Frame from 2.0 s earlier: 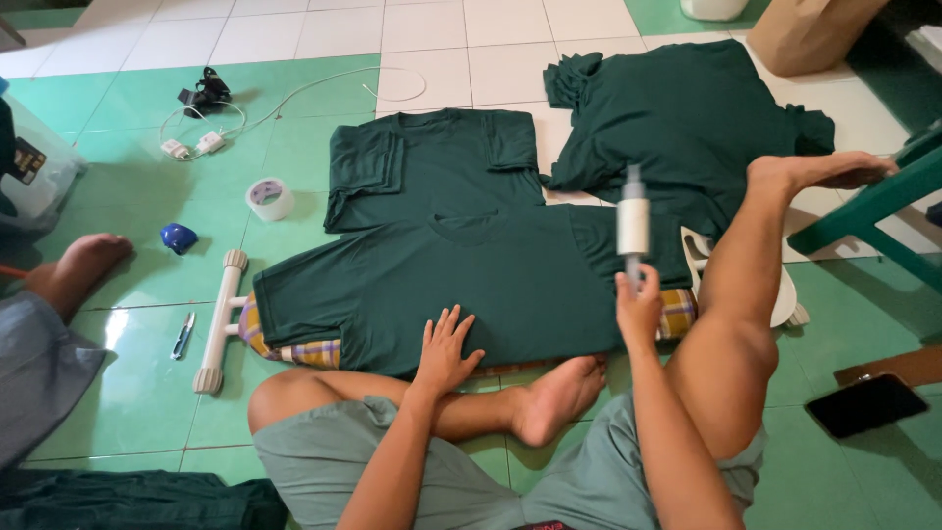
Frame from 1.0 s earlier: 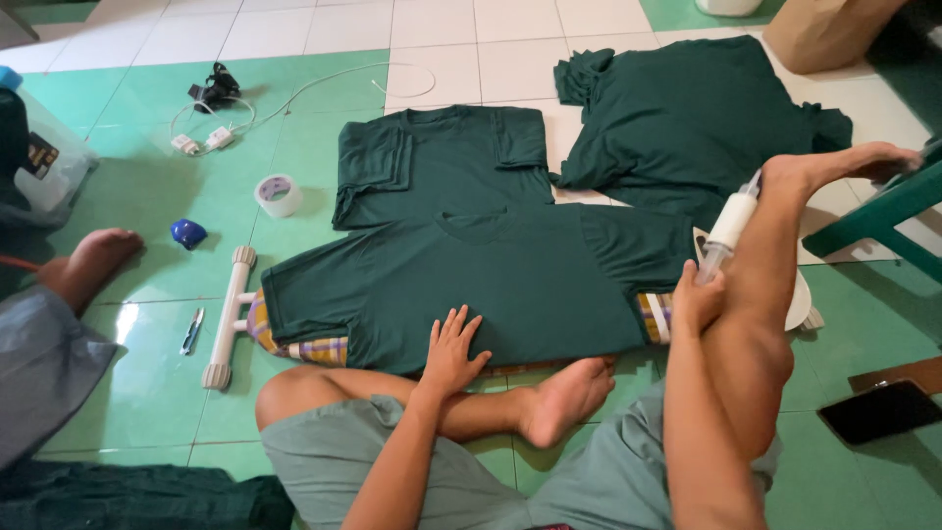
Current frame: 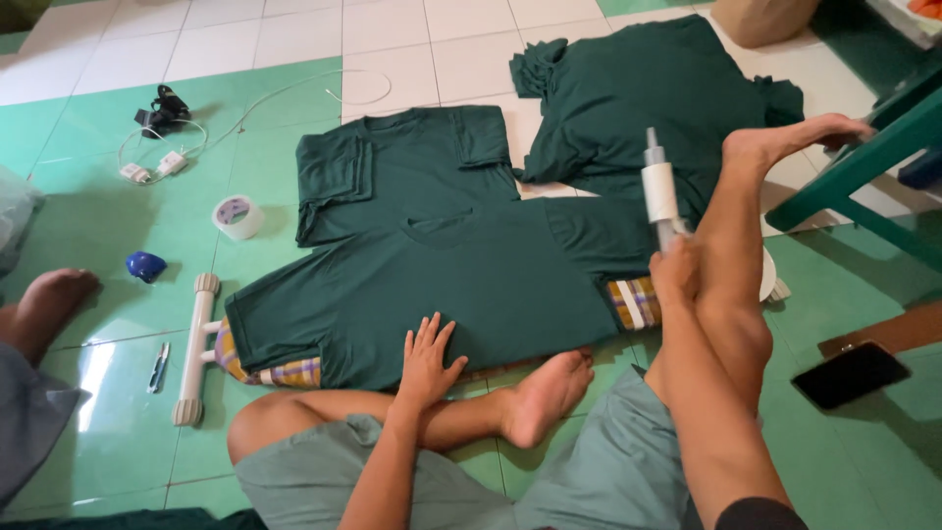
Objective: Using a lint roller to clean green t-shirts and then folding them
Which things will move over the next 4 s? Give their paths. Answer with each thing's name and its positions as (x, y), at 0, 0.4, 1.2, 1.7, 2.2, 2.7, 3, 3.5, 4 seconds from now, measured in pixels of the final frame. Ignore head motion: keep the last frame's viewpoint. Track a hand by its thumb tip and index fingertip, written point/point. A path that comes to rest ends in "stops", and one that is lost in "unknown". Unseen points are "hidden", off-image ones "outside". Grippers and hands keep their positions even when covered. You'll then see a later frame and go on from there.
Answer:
white lint roller with grey handle: (659, 194) (611, 206) (618, 199) (611, 227) (655, 205) (523, 249) (558, 227) (633, 211) (597, 196)
left hand: (465, 362)/(453, 325) (464, 364)/(452, 328) (464, 366)/(453, 328) (463, 366)/(451, 328) (463, 364)/(452, 326) (463, 365)/(452, 327) (462, 365)/(451, 327) (406, 281)/(381, 264) (386, 259)/(370, 241)
right hand: (659, 256)/(670, 247) (612, 260)/(625, 246) (622, 240)/(637, 231) (613, 263)/(621, 270) (646, 252)/(660, 249) (553, 285)/(548, 266) (575, 274)/(579, 257) (612, 261)/(625, 250) (593, 248)/(601, 240)

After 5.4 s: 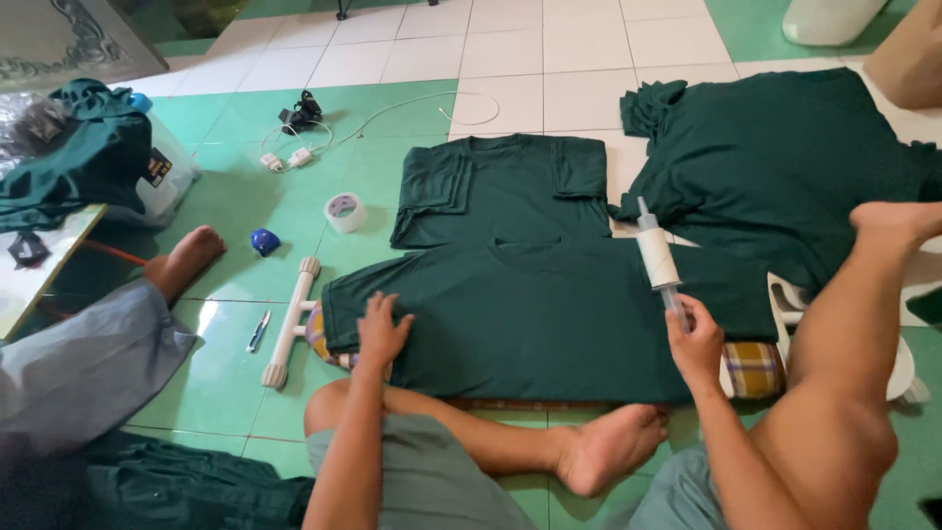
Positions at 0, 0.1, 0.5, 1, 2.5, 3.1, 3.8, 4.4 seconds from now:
white lint roller with grey handle: (658, 259) (645, 267) (576, 309) (557, 346) (513, 376) (620, 301) (611, 366) (609, 358)
left hand: (412, 318)/(396, 295) (425, 325)/(404, 302) (440, 337)/(407, 303) (445, 347)/(408, 306) (417, 325)/(408, 302) stops
right hand: (671, 310)/(677, 296) (661, 314)/(667, 300) (615, 343)/(608, 325) (616, 364)/(603, 346) (577, 383)/(559, 367) (680, 327)/(669, 309) (680, 375)/(663, 361) (661, 368)/(646, 350)

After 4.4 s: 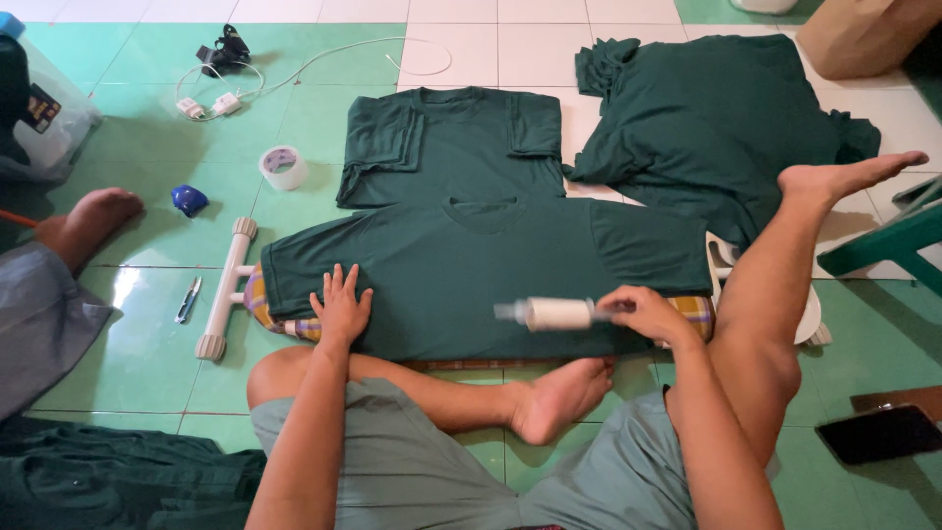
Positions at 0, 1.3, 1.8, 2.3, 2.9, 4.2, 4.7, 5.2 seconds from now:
white lint roller with grey handle: (561, 314) (512, 303) (512, 302) (508, 314) (514, 308) (542, 284) (565, 274) (551, 285)
right hand: (609, 321)/(595, 304) (556, 312)/(547, 304) (528, 331)/(539, 302) (527, 342)/(536, 318) (536, 337)/(541, 308) (557, 316)/(571, 296) (571, 302)/(591, 291) (555, 317)/(576, 304)

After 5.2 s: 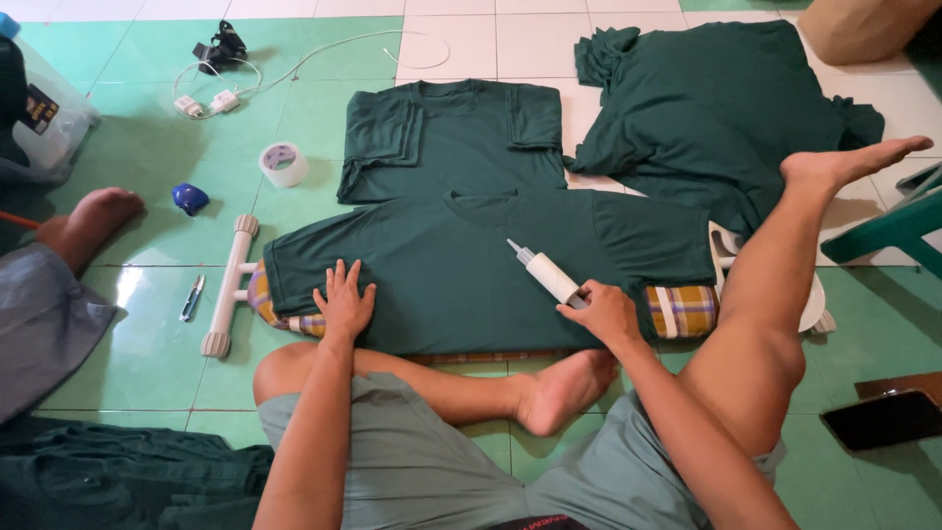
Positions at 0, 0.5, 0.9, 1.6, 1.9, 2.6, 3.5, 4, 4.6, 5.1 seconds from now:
white lint roller with grey handle: (553, 278) (536, 292) (518, 316) (537, 277) (558, 267) (508, 331) (615, 228) (539, 269) (482, 339) (596, 223)
right hand: (558, 310)/(579, 297) (548, 325)/(566, 306) (537, 347)/(549, 321) (549, 311)/(563, 293) (566, 301)/(584, 288) (530, 358)/(541, 331) (607, 262)/(624, 260) (561, 291)/(565, 282) (516, 347)/(515, 339) (601, 258)/(606, 258)

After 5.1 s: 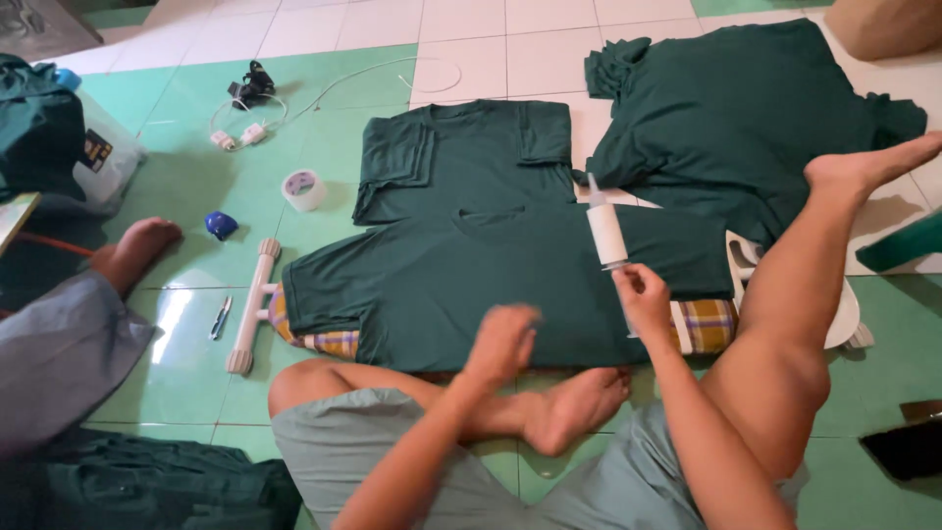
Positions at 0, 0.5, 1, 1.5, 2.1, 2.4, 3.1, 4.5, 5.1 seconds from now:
white lint roller with grey handle: (606, 236) (550, 281) (512, 349) (567, 258) (658, 248) (704, 258) (726, 256) (703, 225) (685, 192)
left hand: (534, 335)/(539, 317) (477, 385)/(461, 303) (429, 375)/(406, 303) (433, 338)/(366, 300) (422, 332)/(365, 305) (418, 329)/(366, 305) (416, 325)/(370, 304) (414, 319)/(372, 298) (372, 248)/(351, 238)
right hand: (613, 271)/(618, 270) (573, 307)/(575, 302) (551, 354)/(547, 348) (582, 296)/(586, 291) (649, 286)/(659, 290) (688, 289)/(697, 294) (711, 279)/(715, 284) (693, 259)/(703, 260) (689, 217)/(696, 224)

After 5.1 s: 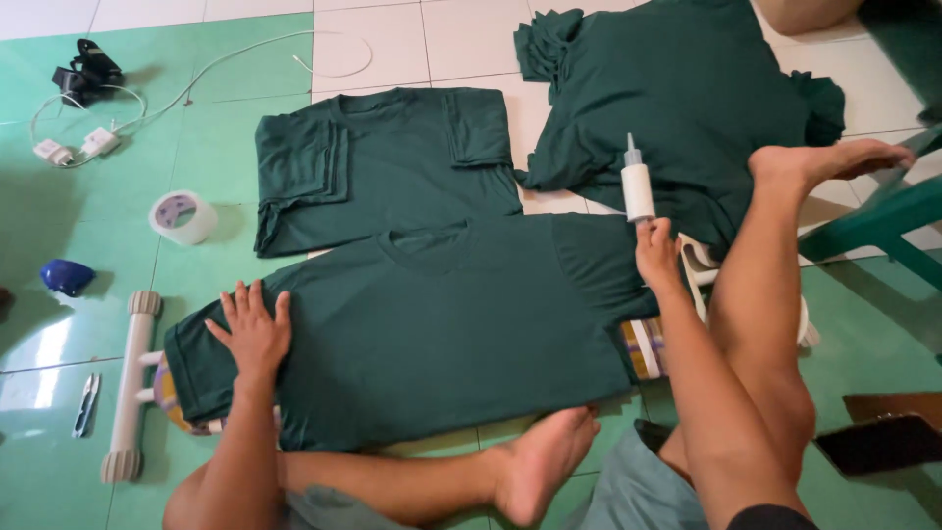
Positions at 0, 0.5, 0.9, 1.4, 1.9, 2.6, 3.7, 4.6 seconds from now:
white lint roller with grey handle: (637, 193) (606, 185) (678, 206) (685, 169) (660, 195) (659, 198) (673, 195) (553, 273)
left hand: (286, 295)/(257, 283) (277, 288)/(256, 282) (274, 290)/(244, 281) (499, 306)/(500, 284) (658, 307)/(662, 302) (675, 311)/(668, 303) (709, 385)/(720, 359) (347, 364)/(299, 343)
right hand: (643, 220)/(650, 226) (609, 221)/(610, 219) (676, 239)/(676, 239) (666, 211)/(682, 216) (658, 248)/(667, 230) (658, 249)/(662, 232) (662, 241)/(686, 239) (579, 315)/(584, 305)

